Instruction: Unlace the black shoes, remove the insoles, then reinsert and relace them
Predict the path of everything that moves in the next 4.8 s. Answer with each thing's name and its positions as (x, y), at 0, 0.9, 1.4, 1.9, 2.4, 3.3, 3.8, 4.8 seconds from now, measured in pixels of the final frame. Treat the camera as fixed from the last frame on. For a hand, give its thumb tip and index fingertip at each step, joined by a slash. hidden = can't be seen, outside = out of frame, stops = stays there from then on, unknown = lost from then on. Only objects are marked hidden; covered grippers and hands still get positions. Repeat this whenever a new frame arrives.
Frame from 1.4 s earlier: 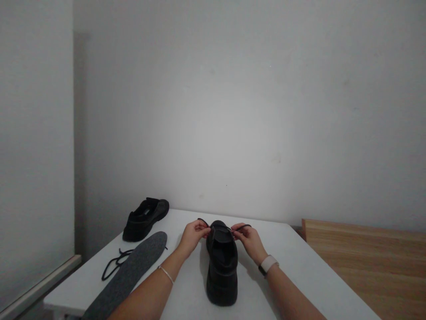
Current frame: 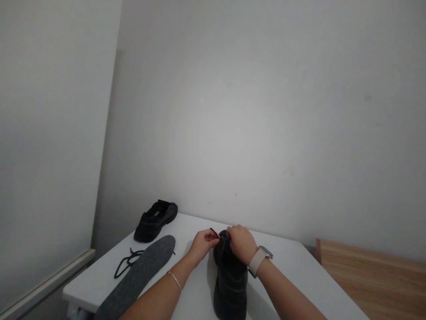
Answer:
black shoelace: (222, 236) (231, 229) (233, 223) (243, 216) (249, 210) (253, 209) (249, 217) (230, 239)
left hand: (221, 242)/(219, 239) (217, 228)/(217, 233) (232, 225)/(228, 229) (235, 228)/(232, 232) (259, 191)/(262, 190) (261, 175)/(264, 187) (257, 178)/(260, 183) (208, 221)/(208, 223)
right hand: (233, 236)/(229, 238) (237, 219)/(235, 220) (245, 208)/(242, 207) (263, 191)/(260, 191) (265, 179)/(263, 178) (267, 176)/(261, 175) (277, 176)/(274, 172) (263, 240)/(261, 236)

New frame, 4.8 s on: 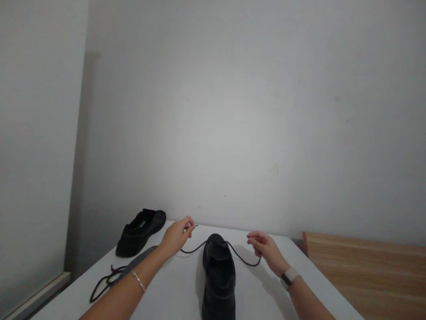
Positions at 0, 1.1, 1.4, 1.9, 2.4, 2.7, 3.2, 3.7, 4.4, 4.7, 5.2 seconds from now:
black shoelace: (217, 243) (217, 245) (217, 245) (216, 245) (216, 245) (216, 244) (217, 245) (219, 244) (214, 248) (216, 242) (226, 228)
left hand: (194, 227)/(194, 229) (202, 248)/(206, 250) (203, 247)/(207, 249) (208, 247)/(209, 245) (205, 246)/(211, 246) (205, 247)/(208, 248) (216, 249)/(213, 253) (215, 245)/(217, 245) (202, 250)/(208, 249) (210, 241)/(211, 242) (219, 195)/(218, 196)
right hand: (250, 240)/(248, 236) (230, 248)/(229, 249) (229, 248)/(229, 250) (230, 248)/(228, 251) (230, 249)/(227, 249) (232, 247)/(227, 243) (226, 251)/(224, 252) (223, 245)/(222, 247) (226, 245)/(224, 245) (228, 244)/(224, 245) (244, 195)/(245, 195)

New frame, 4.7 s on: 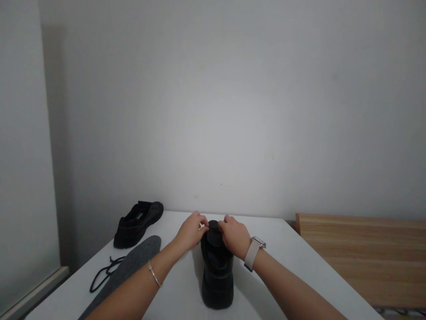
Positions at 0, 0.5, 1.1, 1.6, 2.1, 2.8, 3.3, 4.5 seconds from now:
black shoelace: (213, 228) (221, 214) (215, 229) (217, 231) (217, 233) (216, 236) (216, 232) (215, 229)
left hand: (207, 228)/(209, 228) (213, 182)/(213, 183) (209, 226)/(207, 231) (209, 228)/(204, 236) (212, 230)/(207, 238) (209, 233)/(205, 237) (211, 222)/(208, 232) (178, 208)/(178, 206)
right hand: (225, 230)/(221, 231) (239, 181)/(240, 181) (225, 229)/(221, 230) (224, 235)/(231, 241) (230, 242)/(231, 247) (232, 248)/(233, 250) unknown

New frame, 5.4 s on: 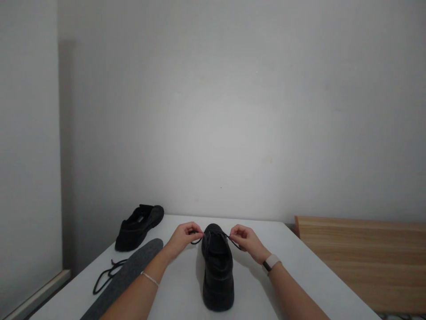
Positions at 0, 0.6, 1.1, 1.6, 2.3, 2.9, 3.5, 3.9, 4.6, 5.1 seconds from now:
left hand: (203, 235)/(202, 234) (206, 233)/(201, 234) (208, 237)/(204, 239) (206, 238)/(206, 237) (213, 242)/(215, 243) (215, 221)/(218, 223) (204, 221)/(199, 228) (208, 238)/(204, 244) (208, 233)/(203, 237) (215, 222)/(213, 233)
right hand: (229, 236)/(232, 238) (227, 238)/(230, 240) (226, 238)/(227, 240) (226, 237)/(224, 239) (223, 237)/(219, 240) (222, 224)/(218, 226) (232, 222)/(235, 229) (223, 235)/(228, 241) (229, 239)/(234, 240) (223, 226)/(222, 236)

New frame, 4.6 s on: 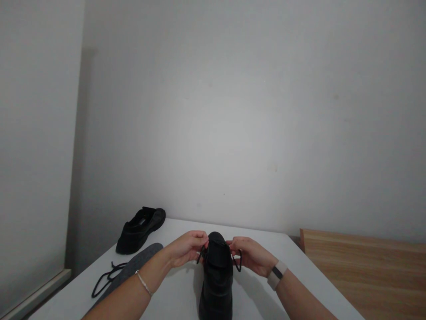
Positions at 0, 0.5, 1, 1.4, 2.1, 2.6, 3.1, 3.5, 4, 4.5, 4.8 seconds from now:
black shoelace: (219, 246) (219, 241) (221, 228) (219, 240) (220, 247) (220, 246) (218, 247) (219, 245) (219, 242) (223, 239) (224, 235)
left hand: (210, 242)/(205, 246) (218, 231)/(215, 242) (219, 223)/(224, 234) (195, 219)/(197, 213) (210, 246)/(211, 248) (208, 247)/(212, 250) (208, 247)/(211, 249) (211, 248)/(217, 247) (209, 249)/(216, 251) (220, 226)/(219, 229) (225, 225)/(222, 229)
right hand: (231, 249)/(236, 252) (226, 236)/(225, 246) (231, 231)/(224, 237) (250, 226)/(246, 221) (231, 247)/(231, 248) (233, 251)/(231, 251) (229, 250)/(228, 253) (228, 251)/(221, 249) (224, 251)/(218, 251) (229, 227)/(227, 230) (227, 223)/(227, 225)

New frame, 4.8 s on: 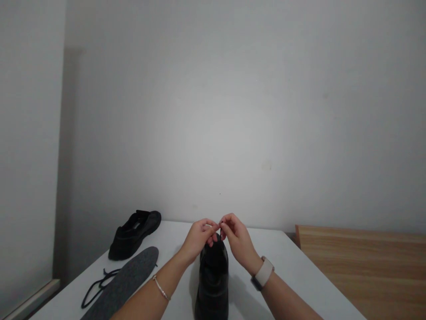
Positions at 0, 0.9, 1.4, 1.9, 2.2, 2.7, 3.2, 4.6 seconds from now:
black shoelace: (219, 236) (217, 235) (219, 244) (217, 238) (212, 245) (218, 243) (219, 247) (219, 248)
left hand: (220, 225)/(218, 229) (221, 228)/(221, 235) (217, 242)/(219, 240) (215, 237)/(214, 239) (202, 243)/(199, 248) (220, 229)/(220, 238) (223, 243)/(223, 243) (216, 246)/(220, 244)
right hand: (222, 223)/(222, 225) (225, 231)/(222, 234) (226, 239)/(221, 240) (220, 236)/(219, 239) (228, 242)/(228, 246) (222, 235)/(222, 236) (219, 236)/(217, 235) (222, 245)/(219, 242)

